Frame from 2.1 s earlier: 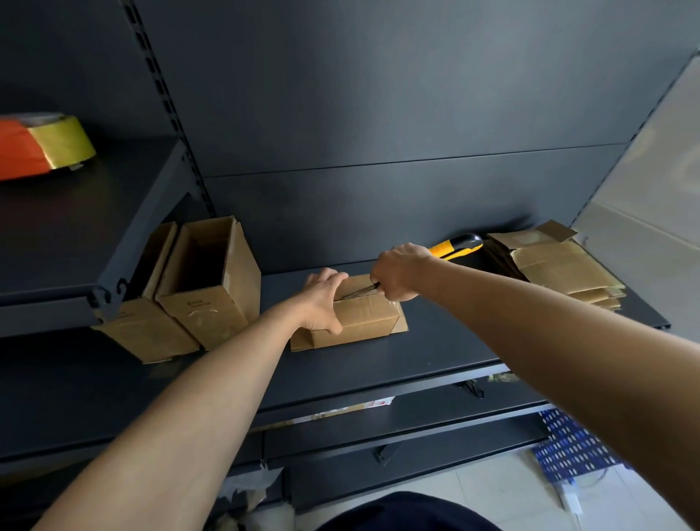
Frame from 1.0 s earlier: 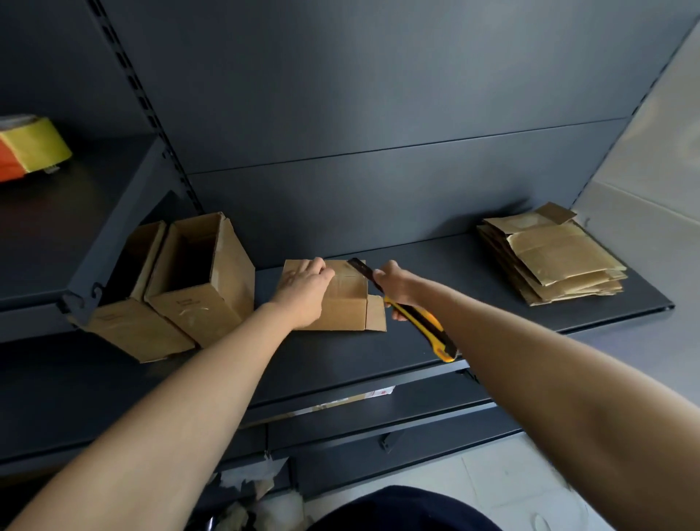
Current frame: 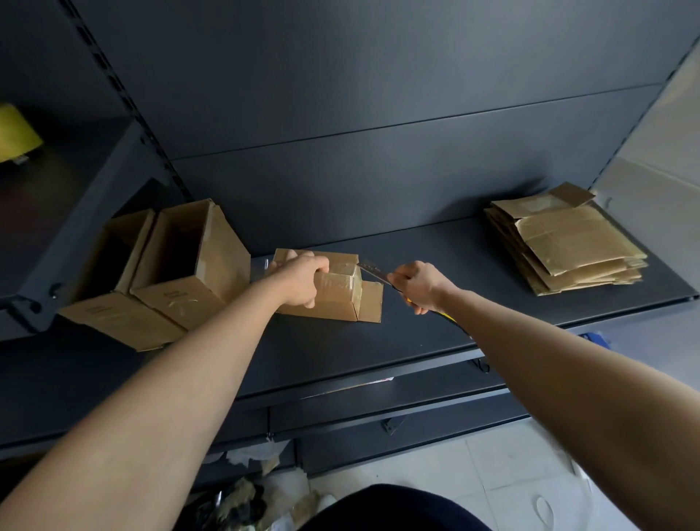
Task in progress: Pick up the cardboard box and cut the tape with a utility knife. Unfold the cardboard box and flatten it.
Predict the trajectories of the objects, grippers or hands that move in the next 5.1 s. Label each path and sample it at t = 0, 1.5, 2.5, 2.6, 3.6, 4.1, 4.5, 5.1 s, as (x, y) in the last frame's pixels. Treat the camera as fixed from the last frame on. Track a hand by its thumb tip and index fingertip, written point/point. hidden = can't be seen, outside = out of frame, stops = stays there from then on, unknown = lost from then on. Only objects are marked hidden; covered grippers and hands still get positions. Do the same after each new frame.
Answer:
yellow and black utility knife: (429, 307) (437, 295) (437, 301) (431, 302) (406, 306) (389, 310) stops
small cardboard box: (325, 287) (323, 289) (323, 290) (323, 291) (316, 289) (317, 287) (316, 288) (309, 276)
left hand: (308, 302)/(325, 275) (328, 256)/(319, 271) (323, 267)/(335, 246) (326, 271)/(336, 252) (318, 266)/(268, 236) (291, 268)/(257, 243) (296, 267)/(263, 240) (255, 241)/(252, 248)
right hand: (392, 270)/(399, 292) (394, 284)/(398, 300) (382, 280)/(398, 292) (376, 282)/(393, 294) (391, 280)/(386, 275) (331, 221)/(345, 243) (326, 268)/(341, 263) (356, 262)/(347, 253)

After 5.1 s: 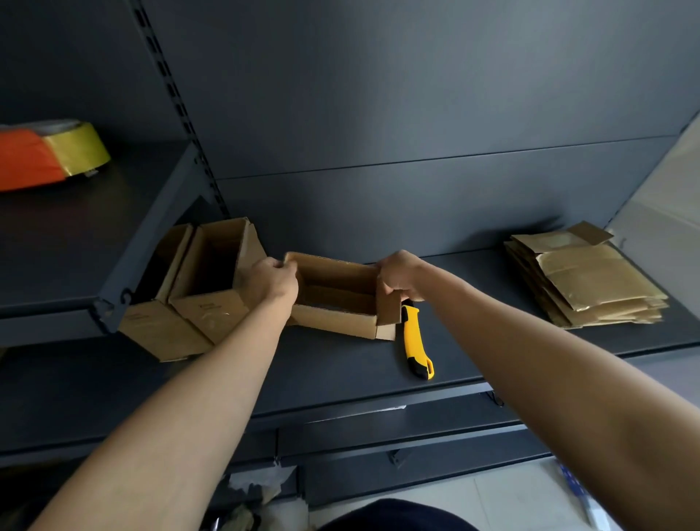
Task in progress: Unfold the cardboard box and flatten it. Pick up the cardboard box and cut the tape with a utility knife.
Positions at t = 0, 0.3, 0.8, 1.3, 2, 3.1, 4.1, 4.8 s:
small cardboard box: (339, 297) (334, 278) (365, 311) (390, 304) (470, 301) (473, 288) stops
taller cardboard box: (219, 279) (219, 279) (219, 279) (219, 279) (219, 279) (219, 279) (220, 281) (311, 271)
left hand: (290, 259)/(285, 266) (274, 235)/(277, 236) (314, 239)/(321, 235) (332, 232)/(352, 275) (423, 308)/(416, 297) (449, 309)/(450, 284) (272, 271)/(269, 254) (265, 249)/(261, 242)
right hand: (386, 285)/(376, 276) (356, 249)/(373, 260) (372, 268)/(382, 289) (424, 288)/(423, 273) (486, 280)/(501, 279) (475, 314)/(488, 277) (391, 303)/(400, 299) (387, 300)/(386, 305)

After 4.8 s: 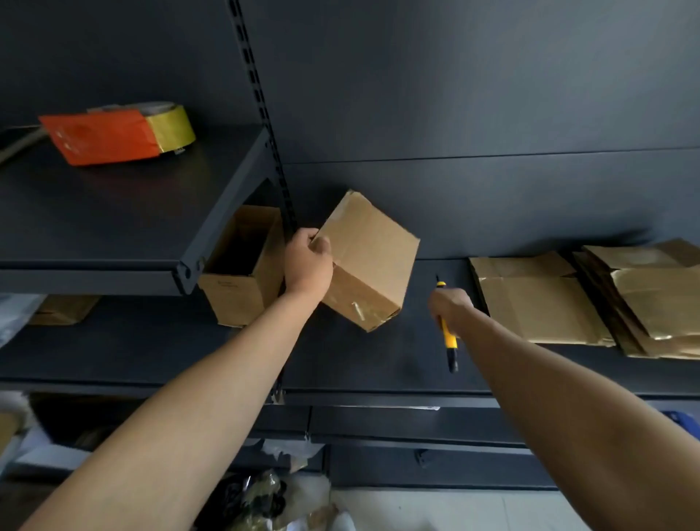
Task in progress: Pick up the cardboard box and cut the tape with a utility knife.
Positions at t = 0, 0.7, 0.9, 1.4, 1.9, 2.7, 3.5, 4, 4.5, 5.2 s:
yellow and black utility knife: (447, 328) (470, 291) (466, 289) (476, 284) (460, 243) (469, 229) (450, 229) (465, 229) (575, 230) (467, 299)
taller cardboard box: (361, 261) (389, 282) (384, 276) (395, 274) (394, 277) (392, 277) (392, 282) (392, 282) (389, 284) (395, 299)
left hand: (322, 234)/(318, 227) (343, 234)/(340, 265) (354, 238)/(336, 245) (361, 311)/(349, 228) (368, 304)/(356, 232) (369, 302)/(357, 241) (369, 306)/(358, 249) (368, 305)/(358, 243) (355, 302)/(351, 241) (411, 282)/(380, 239)
right hand: (434, 299)/(433, 304) (433, 255)/(444, 269) (422, 255)/(437, 267) (448, 244)/(455, 246) (408, 249)/(407, 249) (428, 239)/(416, 237) (412, 246)/(399, 247) (429, 244)/(422, 246) (513, 248)/(500, 244) (439, 270)/(434, 285)

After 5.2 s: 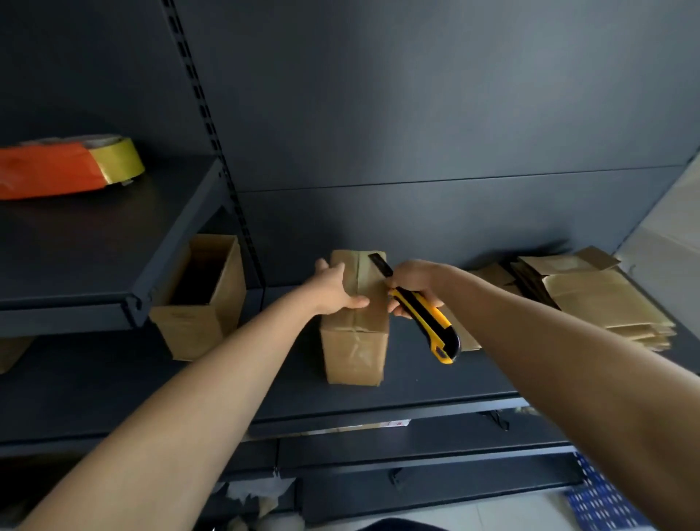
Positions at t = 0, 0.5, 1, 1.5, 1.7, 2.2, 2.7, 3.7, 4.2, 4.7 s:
yellow and black utility knife: (420, 311) (450, 255) (416, 235) (453, 235) (478, 242) (467, 322) (457, 325) (443, 327) (473, 319) (451, 323)
taller cardboard box: (357, 317) (349, 315) (349, 321) (347, 321) (346, 320) (337, 322) (335, 322) (349, 320) (345, 317) (342, 316)
left hand: (369, 299)/(337, 260) (348, 329)/(341, 267) (333, 332)/(333, 275) (323, 332)/(339, 278) (318, 332)/(343, 282) (370, 323)/(365, 285) (362, 331)/(366, 292) (349, 333)/(368, 300) (371, 317)/(370, 305) (370, 310)/(370, 301)
right hand: (394, 286)/(390, 300) (401, 265)/(396, 267) (375, 263)/(367, 265) (412, 259)/(402, 261) (431, 262)/(420, 266) (422, 287)/(432, 308) (420, 292)/(436, 318) (396, 322)/(424, 330) (421, 307)/(424, 319) (408, 310)/(426, 322)

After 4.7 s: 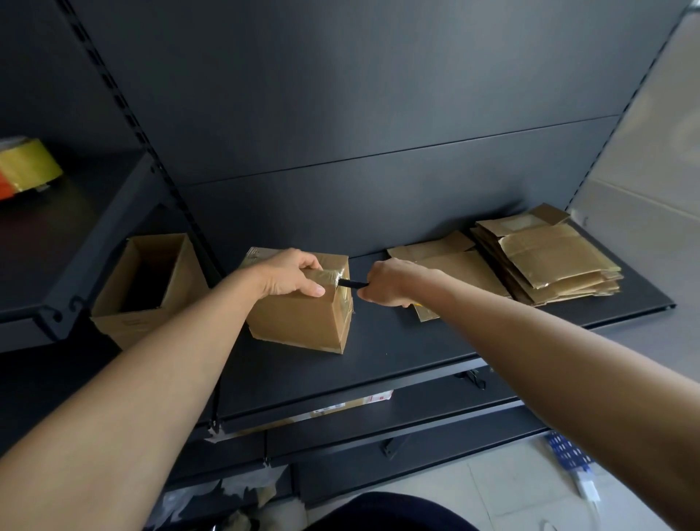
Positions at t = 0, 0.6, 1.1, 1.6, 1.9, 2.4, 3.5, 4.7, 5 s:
yellow and black utility knife: (407, 293) (392, 294) (432, 276) (384, 288) (382, 288) (390, 308) (397, 294) (371, 294) (378, 305)
taller cardboard box: (299, 301) (297, 300) (276, 302) (315, 294) (315, 307) (304, 303) (282, 309) (279, 316) (272, 309)
left hand: (326, 291)/(325, 282) (330, 288)/(328, 278) (309, 283)/(301, 285) (313, 288)/(299, 305) (272, 284)/(289, 281) (303, 278)/(279, 282) (319, 311)/(312, 273) (301, 303)/(296, 301) (302, 280)/(289, 288)
right hand: (364, 287)/(383, 296) (363, 285)/(365, 290) (415, 270)/(423, 270) (331, 239)/(345, 248) (328, 260)/(347, 248) (327, 283)/(347, 282) (344, 256)/(361, 277) (327, 293)/(355, 299) (332, 301)/(361, 309)

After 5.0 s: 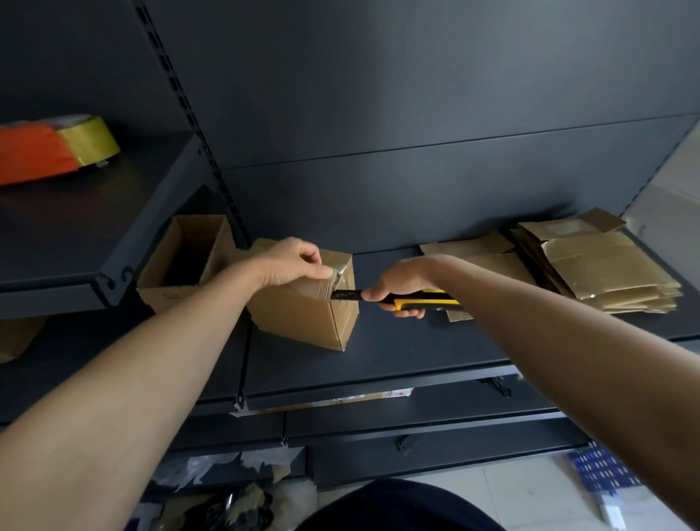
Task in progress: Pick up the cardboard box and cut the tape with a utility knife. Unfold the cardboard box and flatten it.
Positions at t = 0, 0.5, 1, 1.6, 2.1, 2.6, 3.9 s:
yellow and black utility knife: (410, 301) (402, 293) (395, 285) (405, 323) (391, 323) stops
taller cardboard box: (303, 296) (296, 304) (295, 308) (298, 311) (298, 309) (303, 306) (309, 253)
left hand: (334, 270)/(321, 276) (319, 277)/(326, 254) (321, 267)/(327, 254) (324, 253)/(324, 246) (270, 270)/(248, 252) (273, 258)/(242, 268) (237, 207)/(242, 201)
right hand: (362, 292)/(391, 304) (369, 286)/(374, 300) (366, 277)/(383, 291) (386, 292)/(386, 276) (356, 254)/(367, 277) (307, 265)/(333, 252) (340, 232)/(349, 242)

